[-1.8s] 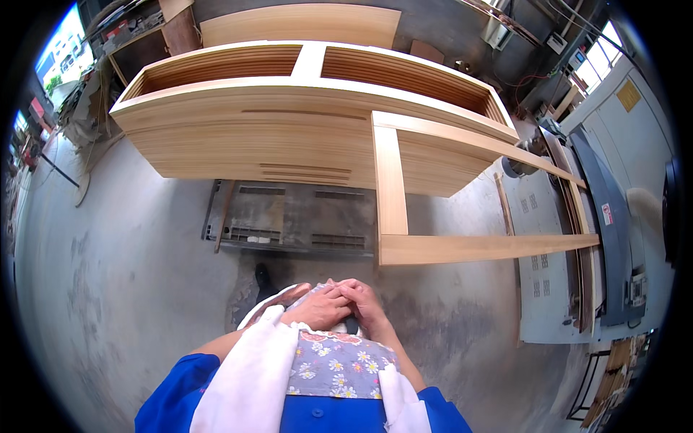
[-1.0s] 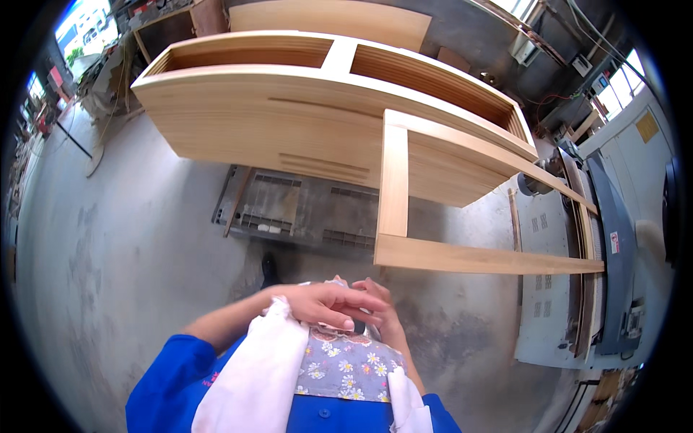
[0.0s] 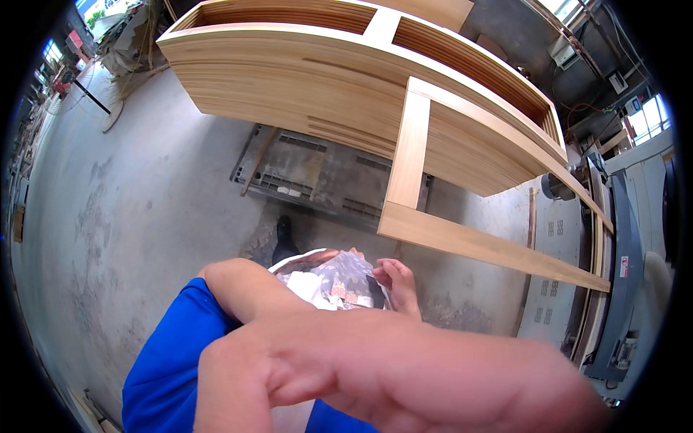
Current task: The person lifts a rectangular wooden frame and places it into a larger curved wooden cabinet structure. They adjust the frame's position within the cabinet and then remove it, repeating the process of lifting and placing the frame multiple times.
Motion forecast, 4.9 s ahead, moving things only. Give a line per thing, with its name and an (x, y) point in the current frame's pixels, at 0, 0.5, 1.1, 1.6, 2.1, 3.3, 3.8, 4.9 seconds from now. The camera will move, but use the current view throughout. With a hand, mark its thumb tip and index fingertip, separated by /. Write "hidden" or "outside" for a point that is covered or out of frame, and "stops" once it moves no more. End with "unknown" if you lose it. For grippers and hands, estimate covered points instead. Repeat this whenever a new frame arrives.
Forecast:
right hand: (386, 263)/(379, 263) (387, 265)/(382, 264) (396, 262)/(389, 261) (404, 263)/(397, 261) (406, 265)/(400, 262) (407, 262)/(400, 260) (403, 262)/(397, 260) (399, 264)/(389, 256)

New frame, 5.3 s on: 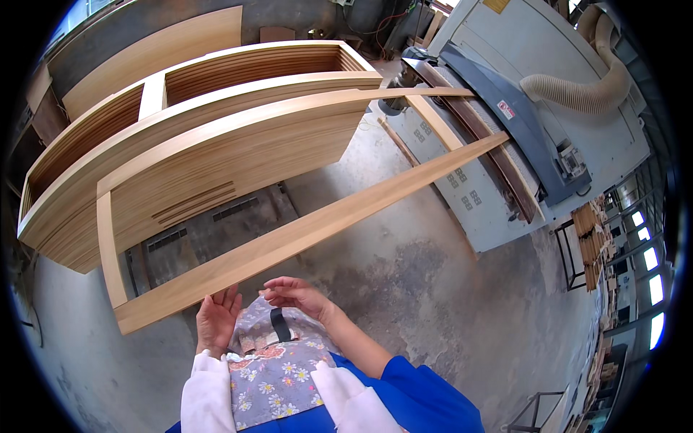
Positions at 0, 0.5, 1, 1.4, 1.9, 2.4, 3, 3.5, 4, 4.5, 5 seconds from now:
rectangular wooden frame with crossbar: (346, 212) (352, 212) (344, 227) (296, 284) (203, 316) (129, 247) (117, 186) (124, 185) (127, 190) (116, 192) (120, 197)
left hand: (205, 296)/(216, 280) (186, 291)/(196, 284) (110, 341)/(114, 332) (97, 375)/(101, 364) (65, 356)/(68, 350) (29, 297)/(32, 294) (25, 246)/(29, 252) (39, 225)/(40, 233) (49, 222)/(50, 231) (70, 221)/(64, 189) (73, 206)/(73, 197)
right hand: (277, 288)/(267, 285) (284, 286)/(274, 283) (391, 256)/(378, 252) (370, 153)/(389, 145) (341, 153)/(344, 163) (198, 102)/(213, 108) (159, 95)/(170, 100) (163, 107)/(175, 113) (172, 113)/(183, 119) (158, 122)/(184, 91) (170, 126)/(191, 95)

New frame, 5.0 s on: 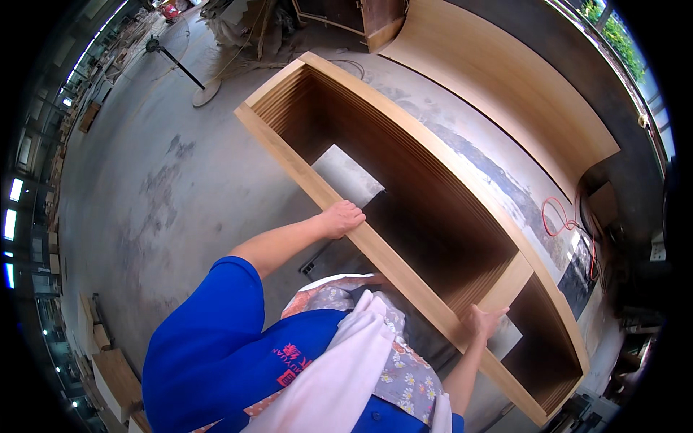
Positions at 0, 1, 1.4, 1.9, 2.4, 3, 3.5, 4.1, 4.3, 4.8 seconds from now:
rectangular wooden frame with crossbar: (392, 265) (423, 297) (424, 298) (425, 299) (415, 290) (416, 287) (483, 294) stops
left hand: (348, 226)/(356, 221) (341, 223)/(359, 215) (339, 223)/(355, 214) (338, 221)/(351, 213) (339, 224)/(353, 212) (340, 221)/(351, 211) (387, 236)/(410, 220) (442, 276)/(466, 269) (456, 281)/(481, 271) (502, 294)/(520, 278)
right hand: (474, 309)/(510, 308) (462, 308)/(500, 315) (461, 306)/(499, 312) (463, 304)/(500, 310) (461, 306)/(501, 311) (465, 302)/(501, 309) (423, 360)/(427, 359) (394, 357)/(398, 357) (392, 359)/(394, 359) (415, 391)/(410, 379)

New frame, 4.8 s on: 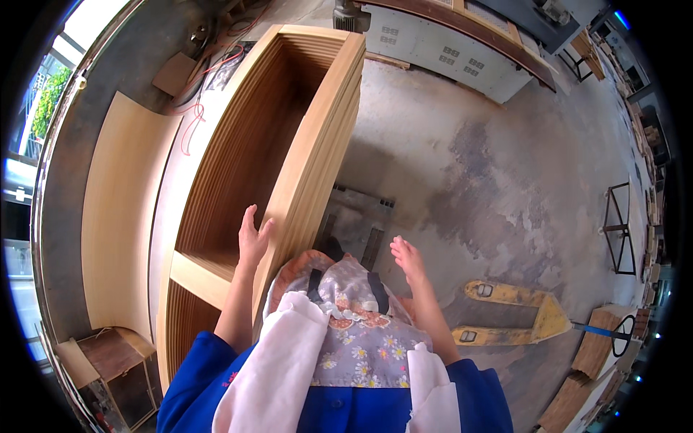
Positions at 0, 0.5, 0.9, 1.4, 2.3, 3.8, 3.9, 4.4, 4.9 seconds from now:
left hand: (271, 221)/(254, 207) (284, 137)/(281, 143) (307, 96)/(310, 118) (330, 72)/(346, 98) (306, 108)/(321, 130) (364, 327)/(352, 318) (367, 335)/(356, 331) (404, 326)/(392, 314) (452, 313)/(444, 308)

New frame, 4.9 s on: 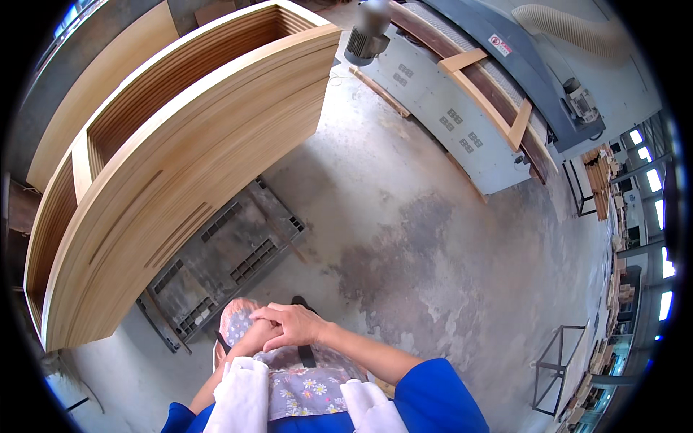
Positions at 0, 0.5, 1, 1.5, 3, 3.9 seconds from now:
left hand: (278, 329)/(275, 321) (256, 358)/(260, 357) (257, 388)/(257, 388) (247, 390)/(246, 384) (256, 375)/(262, 371) (257, 372)/(264, 372)
right hand: (266, 349)/(255, 316) (257, 368)/(247, 349) (281, 370)/(281, 358) (310, 354)/(313, 348) (249, 395)/(246, 392) unknown

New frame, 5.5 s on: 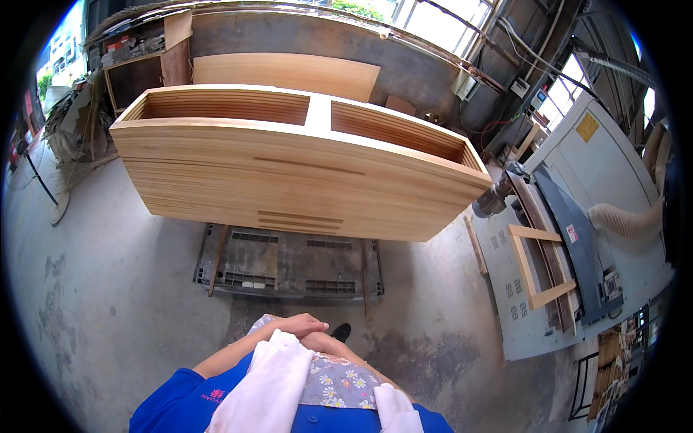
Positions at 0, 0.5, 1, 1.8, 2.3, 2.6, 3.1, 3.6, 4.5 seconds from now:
left hand: (326, 327)/(322, 336) (325, 326)/(320, 336) (320, 324)/(317, 334) (317, 323)/(312, 334) (315, 323)/(312, 331) (315, 324)/(313, 332) (315, 326)/(313, 333) (326, 336)/(322, 344) (364, 338)/(364, 340)

